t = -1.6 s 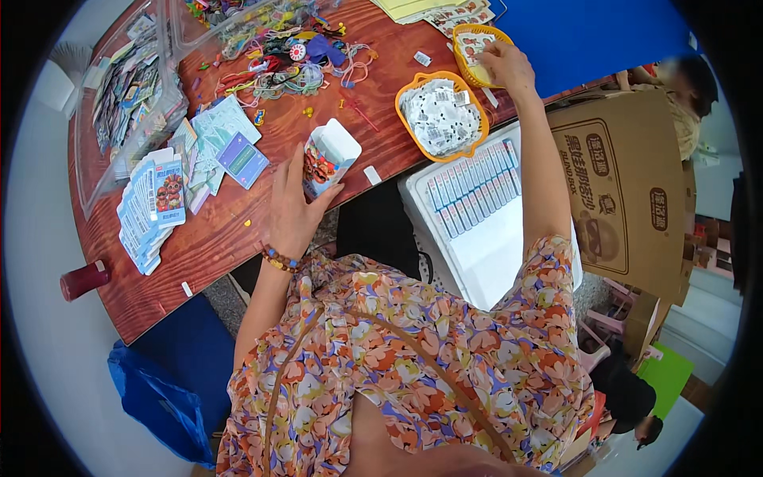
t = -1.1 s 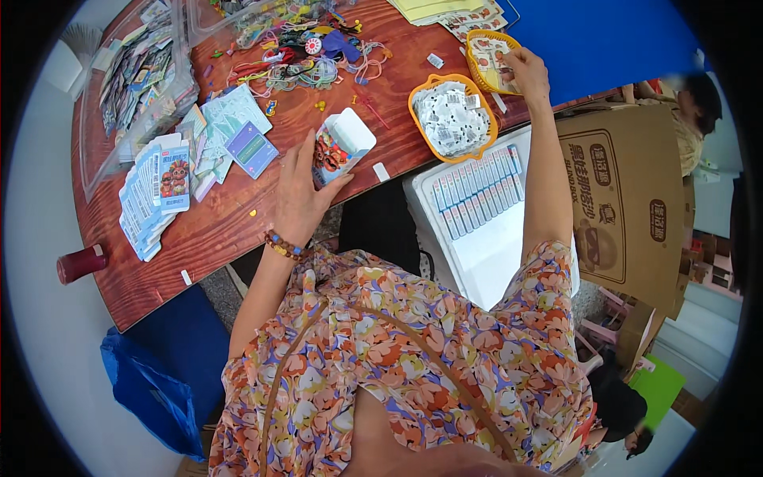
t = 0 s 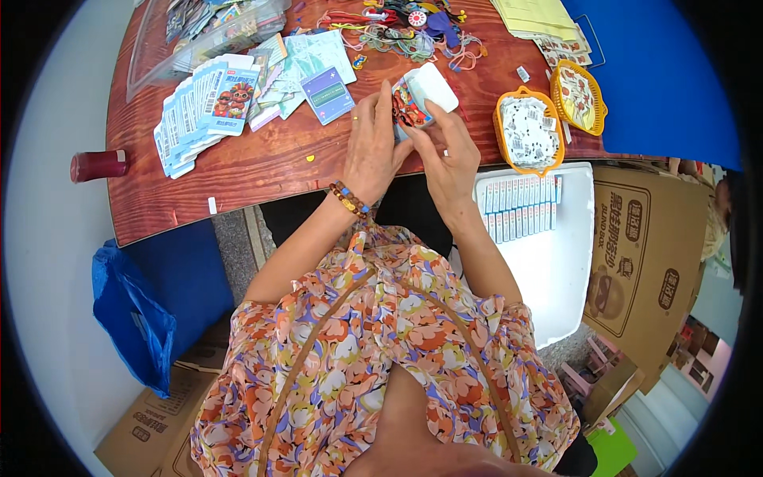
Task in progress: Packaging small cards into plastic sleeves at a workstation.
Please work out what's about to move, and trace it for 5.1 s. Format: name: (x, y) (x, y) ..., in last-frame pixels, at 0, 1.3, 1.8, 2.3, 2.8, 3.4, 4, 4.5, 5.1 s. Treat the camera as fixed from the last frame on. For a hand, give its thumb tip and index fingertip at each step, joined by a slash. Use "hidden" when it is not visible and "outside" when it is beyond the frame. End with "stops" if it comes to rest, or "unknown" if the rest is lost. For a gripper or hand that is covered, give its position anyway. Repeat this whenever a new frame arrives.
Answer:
blue cartoon card box: (416, 101) (400, 144) (403, 151) (403, 161) (399, 168) (398, 171) (401, 165) (393, 162) (559, 224)
left hand: (416, 137)/(385, 81) (386, 142)/(387, 117) (389, 149)/(389, 123) (392, 156)/(379, 119) (393, 161)/(380, 121) (391, 159)/(381, 122) (390, 154)/(393, 127) (379, 152)/(381, 127) (412, 209)/(416, 178)
right hand: (414, 132)/(427, 104) (418, 129)/(412, 119) (429, 115)/(419, 106) (423, 130)/(408, 122) (420, 138)/(407, 128) (418, 159)/(403, 140) (429, 151)/(418, 133) (407, 152)/(400, 128) (557, 222)/(565, 221)

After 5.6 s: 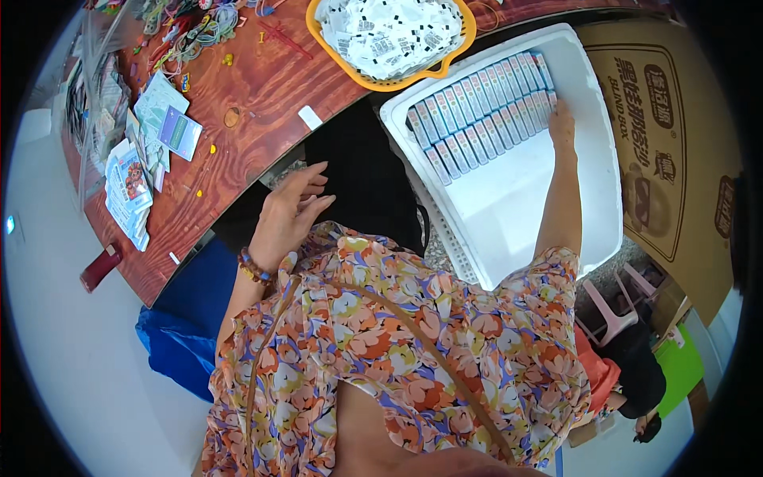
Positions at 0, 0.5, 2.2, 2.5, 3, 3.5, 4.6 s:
blue cartoon card box: (135, 182) (135, 182) (250, 129) (246, 122) (271, 147) (262, 167) (276, 181)
left hand: (328, 199)/(323, 163) (307, 193)/(297, 169) (255, 176)/(187, 155) (250, 162)/(193, 148) (240, 182)/(194, 154) (235, 198)/(204, 168) (252, 206)/(209, 166)
right hand: (553, 111)/(554, 99) (560, 109)/(563, 98) (219, 128)/(208, 117) (243, 139)/(232, 100) (244, 139)/(226, 123) (226, 162)/(210, 146) (238, 172)/(220, 172)

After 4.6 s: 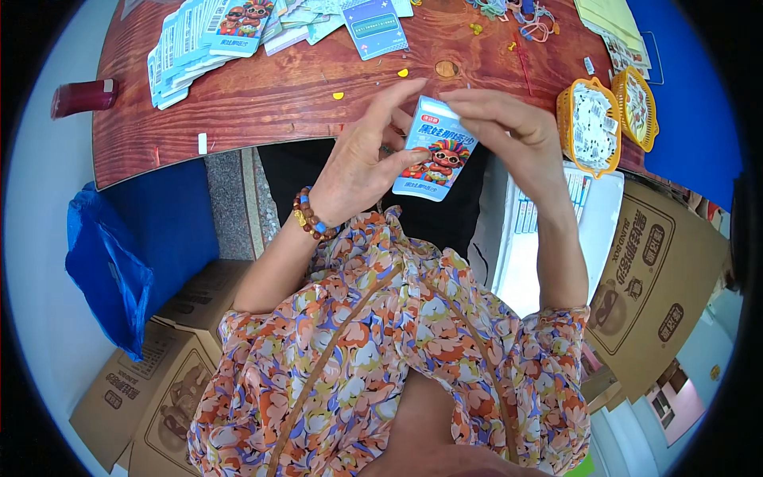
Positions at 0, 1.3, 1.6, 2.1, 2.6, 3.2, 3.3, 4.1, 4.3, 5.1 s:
blue cartoon card box: (435, 151) (432, 175) (436, 162) (428, 169) (460, 105) (349, 76) (343, 75) (347, 61) (359, 61) (386, 60)
purple card packet: (374, 26) (374, 26) (374, 26) (374, 26) (374, 26) (382, 24) (378, 23) (430, 4) (410, 42) hidden
left hand: (424, 158)/(419, 87) (426, 173)/(418, 101) (427, 166)/(420, 101) (417, 161)/(428, 116) (402, 122)/(371, 57) (370, 110)/(317, 57) (364, 110)/(311, 59) (349, 99)/(306, 42) (365, 97)/(331, 33) (379, 96)/(351, 27)
right hand: (466, 125)/(448, 107) (450, 154)/(436, 130) (453, 150)/(449, 122) (462, 147)/(453, 128) (488, 101)/(471, 84) (386, 43)/(425, 31) (390, 38)/(422, 31) (474, 8)/(467, 11) (462, 34)/(458, 27) (422, 47)/(413, 35)

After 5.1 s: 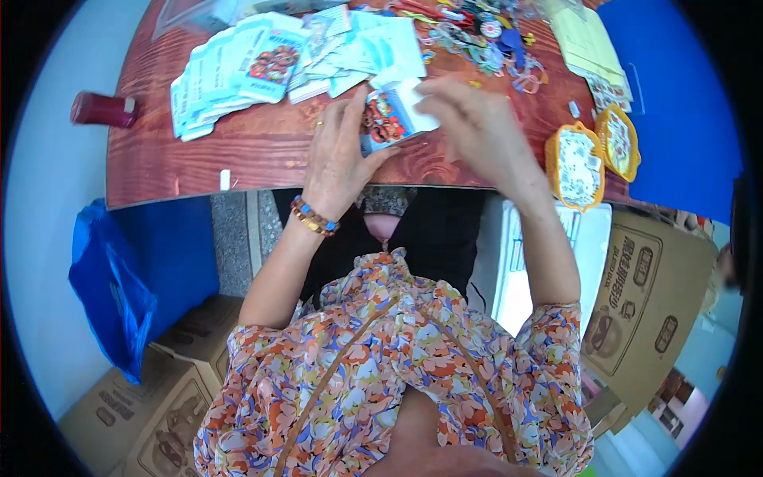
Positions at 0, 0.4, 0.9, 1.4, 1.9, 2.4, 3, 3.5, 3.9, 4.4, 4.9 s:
blue cartoon card box: (395, 117) (401, 121) (411, 125) (413, 130) (428, 132) (425, 132) (435, 137) (432, 124) (429, 128) (449, 147) (480, 167)
red string: hidden hidden (507, 107) (507, 111) (521, 118) hidden hidden hidden hidden hidden hidden
pink cord with blue pendant: (529, 78) (529, 78) (529, 78) (529, 78) (529, 78) (529, 78) (518, 73) (507, 107) hidden hidden hidden
left hand: (388, 149)/(366, 86) (399, 153)/(373, 94) (406, 161)/(382, 100) (409, 163)/(386, 104) (425, 167)/(403, 104) (429, 169)/(404, 106) (431, 172)/(408, 109) (424, 157)/(405, 97) (423, 163)/(402, 102) (446, 182)/(434, 117) (469, 202)/(471, 136)
right hand: (427, 107)/(419, 95) (510, 90)/(518, 92) (499, 93)/(508, 98) (497, 83)/(498, 85) (543, 106)/(552, 90) (459, 127)/(460, 121) (529, 69)/(530, 63) (521, 88)/(518, 94) (473, 107)/(460, 98) (577, 155)/(577, 151) (564, 166)/(566, 163)

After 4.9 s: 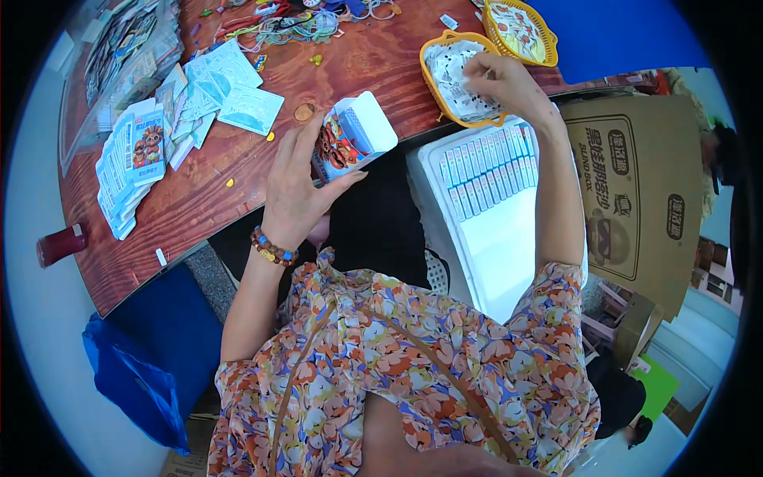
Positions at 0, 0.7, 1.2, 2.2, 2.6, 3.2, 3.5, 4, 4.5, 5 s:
blue cartoon card box: (352, 137) (372, 135) (384, 134) (383, 132) (396, 111) (398, 104) (396, 103) (362, 116) (353, 117) (347, 112)
small white barcode tag: hidden hidden (463, 63) (472, 66) (461, 65) (409, 76) hidden hidden hidden hidden
small cartoon sticker: hidden hidden hidden hidden hidden hidden hidden (508, 23) (514, 25) (356, 94)
left hand: (359, 176)/(324, 112) (372, 173)/(344, 108) (382, 172)/(358, 104) (382, 170)/(361, 103) (389, 148)/(367, 86) (397, 141)/(369, 80) (392, 138)/(363, 81) (371, 151)/(333, 92) (361, 153)/(323, 96) (362, 143)/(317, 92)
right hand: (467, 86)/(470, 81) (482, 59)/(478, 61) (468, 59)/(472, 67) (478, 60)/(477, 64) (467, 60)/(467, 69) (408, 79)/(431, 85) (432, 63)/(447, 71) (505, 20)/(514, 23) (515, 21)/(518, 28) (373, 85)/(377, 85)

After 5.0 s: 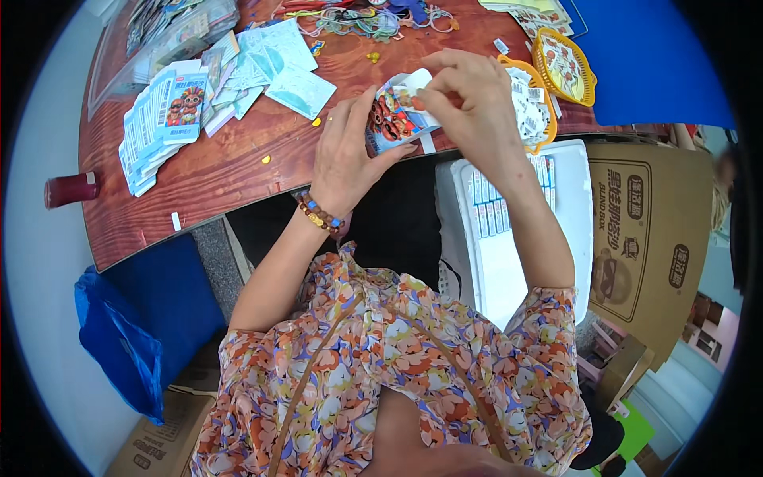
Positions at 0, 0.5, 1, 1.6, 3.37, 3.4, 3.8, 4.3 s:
blue cartoon card box: (398, 113) (386, 102) (383, 132) (376, 160) (378, 188) (377, 188) (380, 197) (386, 186)
left hand: (406, 146)/(373, 89) (398, 136)/(359, 84) (371, 137)/(358, 98) (361, 160)/(358, 133) (369, 180)/(355, 142) (369, 180)/(355, 142) (369, 186)/(373, 155) (372, 181)/(373, 150)
right hand: (431, 93)/(434, 94) (403, 125)/(408, 97) (410, 128)/(404, 107) (400, 138)/(393, 127) (403, 169)/(385, 156) (403, 170)/(386, 156) (409, 182)/(387, 167) (409, 178)/(397, 153)

